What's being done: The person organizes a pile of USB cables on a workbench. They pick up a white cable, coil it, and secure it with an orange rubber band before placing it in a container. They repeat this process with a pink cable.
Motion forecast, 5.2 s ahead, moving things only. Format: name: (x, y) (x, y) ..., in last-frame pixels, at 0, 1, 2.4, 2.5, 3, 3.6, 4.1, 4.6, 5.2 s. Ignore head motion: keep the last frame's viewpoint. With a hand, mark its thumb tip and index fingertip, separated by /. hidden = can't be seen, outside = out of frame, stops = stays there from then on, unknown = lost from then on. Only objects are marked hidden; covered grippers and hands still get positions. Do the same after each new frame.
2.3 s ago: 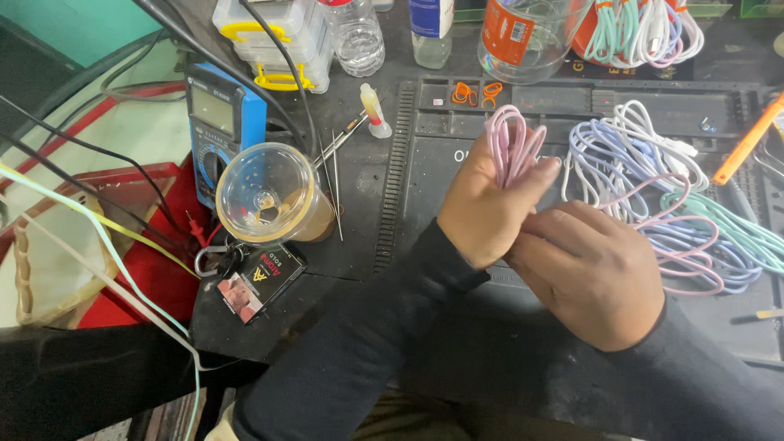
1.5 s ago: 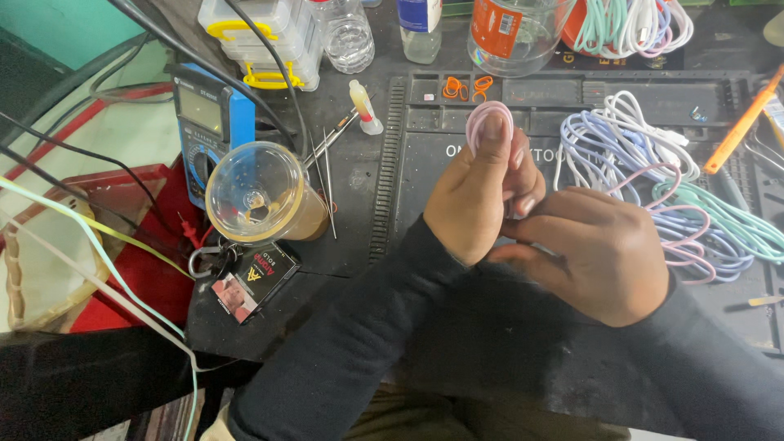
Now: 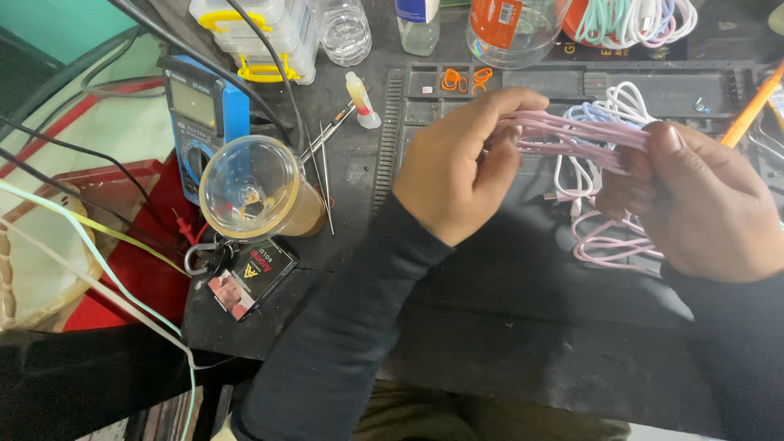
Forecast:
pink USB cable: (573, 136) (599, 162) (604, 190) (603, 192) (532, 124) (595, 143) (589, 152) (596, 194) (562, 141)
left hand: (502, 145)/(535, 106) (542, 181)/(556, 145) (582, 222)/(575, 246) (590, 206)/(585, 247) (534, 137)/(562, 161) (581, 167)/(621, 126) (585, 176)/(611, 194) (610, 230)/(643, 217) (566, 153)/(589, 167)
right hand: (664, 135)/(651, 180) (657, 117)/(662, 185) (586, 178)/(624, 190) (639, 176)/(643, 136) (582, 195)/(564, 154) (602, 182)/(576, 190) (581, 188)/(575, 216) (609, 231)/(611, 263) (572, 164)/(564, 213)

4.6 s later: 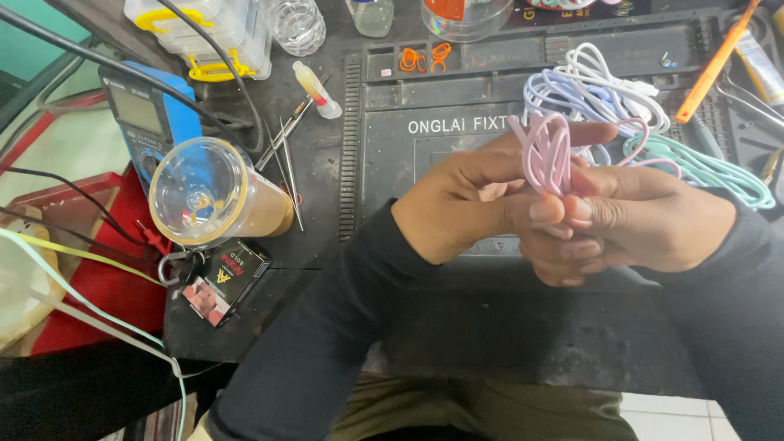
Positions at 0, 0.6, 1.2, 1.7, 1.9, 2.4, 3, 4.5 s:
pink USB cable: (548, 169) (516, 117) (488, 110) (458, 103) (369, 76) (329, 50) (344, 65) (476, 129)
orange rubber band: (441, 51) (441, 51) (441, 51) (441, 51) (441, 51) (441, 51) (444, 42) (523, 135)
left hand: (559, 206)/(594, 189) (515, 130)/(544, 141) (499, 133)/(528, 134) (458, 98)/(517, 97) (369, 67)/(420, 85) (354, 63)/(364, 82) (378, 46)/(388, 76) (505, 137)/(486, 136)
right hand: (565, 207)/(572, 239) (529, 140)/(530, 190) (515, 156)/(510, 154) (486, 157)/(506, 137) (486, 120)/(493, 97) (471, 50)/(470, 60) (463, 37)/(465, 38) (539, 159)/(526, 178)

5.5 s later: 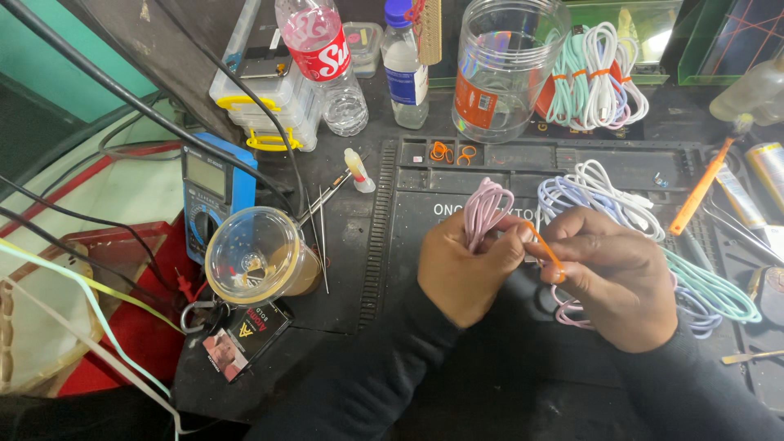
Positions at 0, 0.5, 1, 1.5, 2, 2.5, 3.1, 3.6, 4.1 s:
pink USB cable: (485, 214) (491, 215) (522, 225) (534, 239) (523, 272) (521, 267) (522, 262) (552, 212) (526, 204)
orange rubber band: (545, 247) (581, 233) (567, 229) (549, 232) (504, 278) (505, 269) (509, 268) (552, 212) (528, 205)
left hand: (522, 232)/(525, 228) (534, 231)/(531, 234) (486, 203)/(538, 254) (516, 223)/(505, 269) (505, 224)/(519, 206) (504, 217)/(527, 208) (505, 218)/(539, 214) (477, 190)/(508, 194) (470, 193)/(479, 174)
right hand: (551, 272)/(538, 255) (577, 244)/(555, 225) (558, 250)/(560, 205) (540, 254)/(534, 214) (516, 290)/(506, 264) (513, 278)/(506, 263) (537, 275)/(540, 238) (565, 206)/(568, 211) (574, 222)/(561, 234)

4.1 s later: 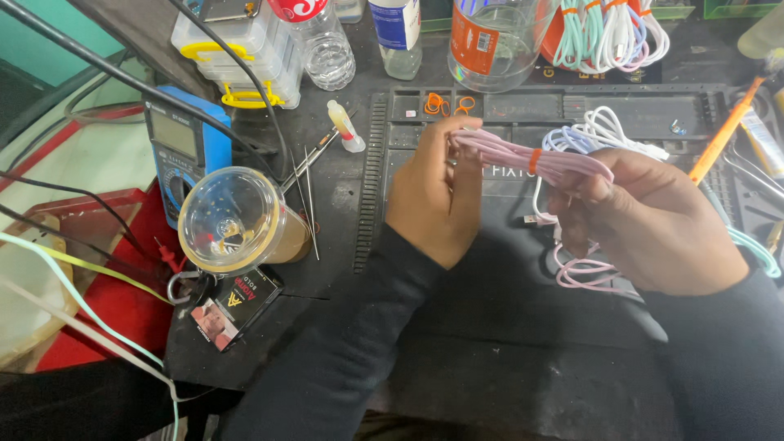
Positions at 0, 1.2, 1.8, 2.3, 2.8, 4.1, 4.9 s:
pink USB cable: (532, 159) (545, 168) (575, 200) (588, 222) (593, 225) (537, 162) (553, 164)
orange rubber band: (534, 160) (539, 168) (570, 201) (595, 219) (598, 223) (532, 162) (537, 165)
left hand: (470, 147)/(479, 126) (536, 182)/(535, 118) (570, 229)/(559, 181) (595, 235)/(595, 208) (596, 234)/(607, 208) (479, 170)/(469, 104) (527, 196)/(535, 131)
right hand: (585, 178)/(569, 192) (618, 139)/(601, 189) (620, 176)/(597, 160) (676, 165)/(633, 182) (691, 162)/(653, 181) (582, 158)/(584, 165) (624, 144)/(603, 175)

